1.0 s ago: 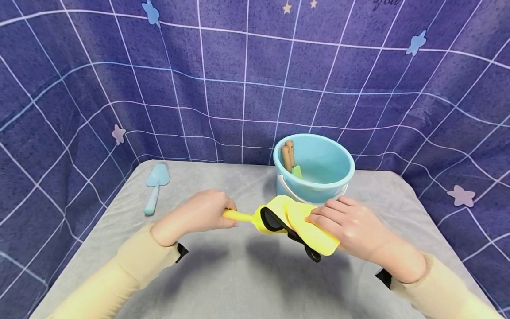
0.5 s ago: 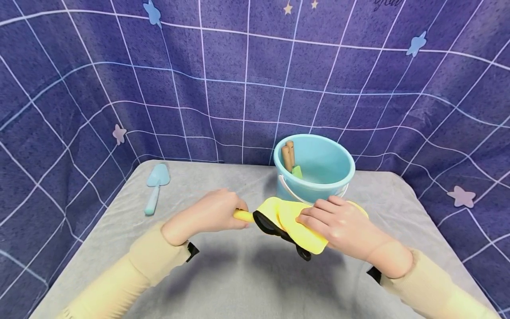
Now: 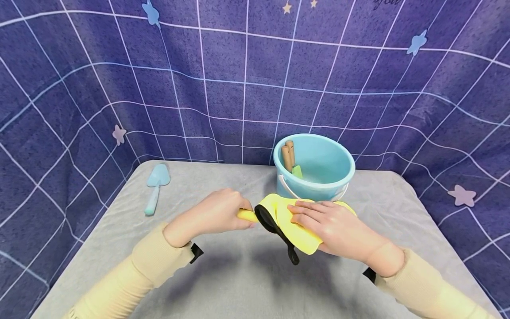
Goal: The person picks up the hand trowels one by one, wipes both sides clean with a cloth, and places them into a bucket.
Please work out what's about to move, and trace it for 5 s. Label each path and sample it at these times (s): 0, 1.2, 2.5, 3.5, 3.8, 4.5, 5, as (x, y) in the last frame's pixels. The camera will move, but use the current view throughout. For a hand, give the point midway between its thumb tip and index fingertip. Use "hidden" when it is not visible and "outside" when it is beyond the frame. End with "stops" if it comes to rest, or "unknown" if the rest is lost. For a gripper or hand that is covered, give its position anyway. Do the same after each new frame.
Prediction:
yellow plastic trowel: (253, 217) (262, 222) (242, 211) (246, 216) (254, 215) (247, 211) (249, 212)
yellow and gray cloth: (296, 225) (307, 227) (321, 228) (313, 210) (307, 208) (297, 217) (295, 221)
left hand: (243, 225) (238, 227) (213, 217) (215, 221) (223, 219) (237, 219) (240, 222)
right hand: (292, 224) (300, 223) (314, 224) (319, 203) (312, 199) (295, 210) (289, 219)

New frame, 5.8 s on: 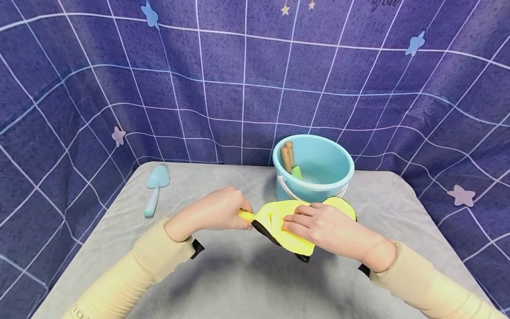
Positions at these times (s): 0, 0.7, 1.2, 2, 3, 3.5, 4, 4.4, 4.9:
yellow plastic trowel: (251, 217) (257, 223) (259, 225) (249, 222) (248, 205) (251, 200) (258, 197) (266, 195) (274, 201)
yellow and gray cloth: (297, 225) (305, 229) (310, 228) (318, 232) (316, 225) (322, 220) (320, 217) (310, 222) (307, 222)
left hand: (242, 228) (238, 227) (232, 228) (218, 227) (216, 213) (219, 208) (223, 205) (232, 205) (241, 208)
right hand: (287, 225) (294, 226) (298, 226) (306, 227) (314, 219) (317, 211) (315, 202) (311, 201) unknown

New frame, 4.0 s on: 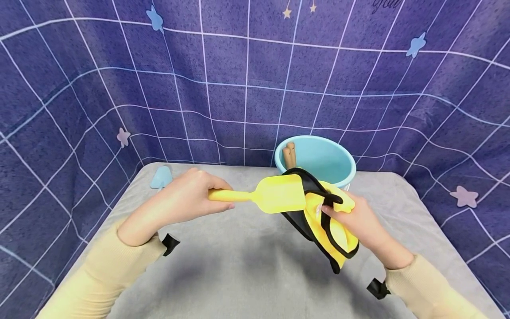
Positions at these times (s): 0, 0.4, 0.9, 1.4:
yellow plastic trowel: (260, 196) (268, 195) (276, 200) (283, 206)
yellow and gray cloth: (322, 217) (312, 221) (309, 222) (305, 222)
left hand: (225, 204) (234, 204) (243, 207) (250, 212)

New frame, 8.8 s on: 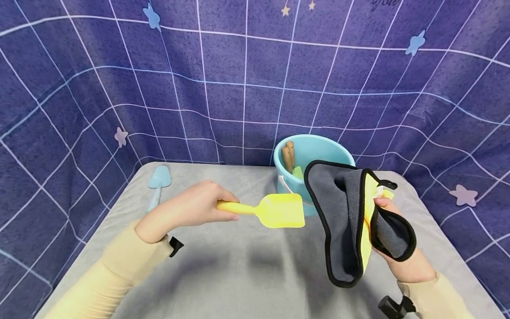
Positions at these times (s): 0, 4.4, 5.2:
yellow and gray cloth: (355, 218) (327, 225) (341, 221)
right hand: (368, 202) (335, 206) (349, 199)

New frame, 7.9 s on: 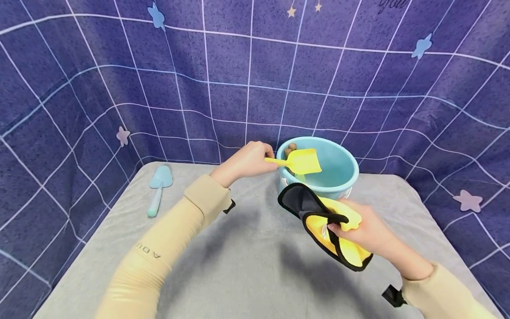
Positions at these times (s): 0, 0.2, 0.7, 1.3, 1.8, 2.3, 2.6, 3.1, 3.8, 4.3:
left hand: (267, 165) (270, 166) (276, 164) (283, 163) (290, 163) (290, 164) (289, 167) (288, 163) (267, 172) (232, 190)
right hand: (326, 221) (324, 222) (318, 223) (314, 223) (313, 227) (315, 229) (316, 228) (320, 227) (329, 222) (334, 222)

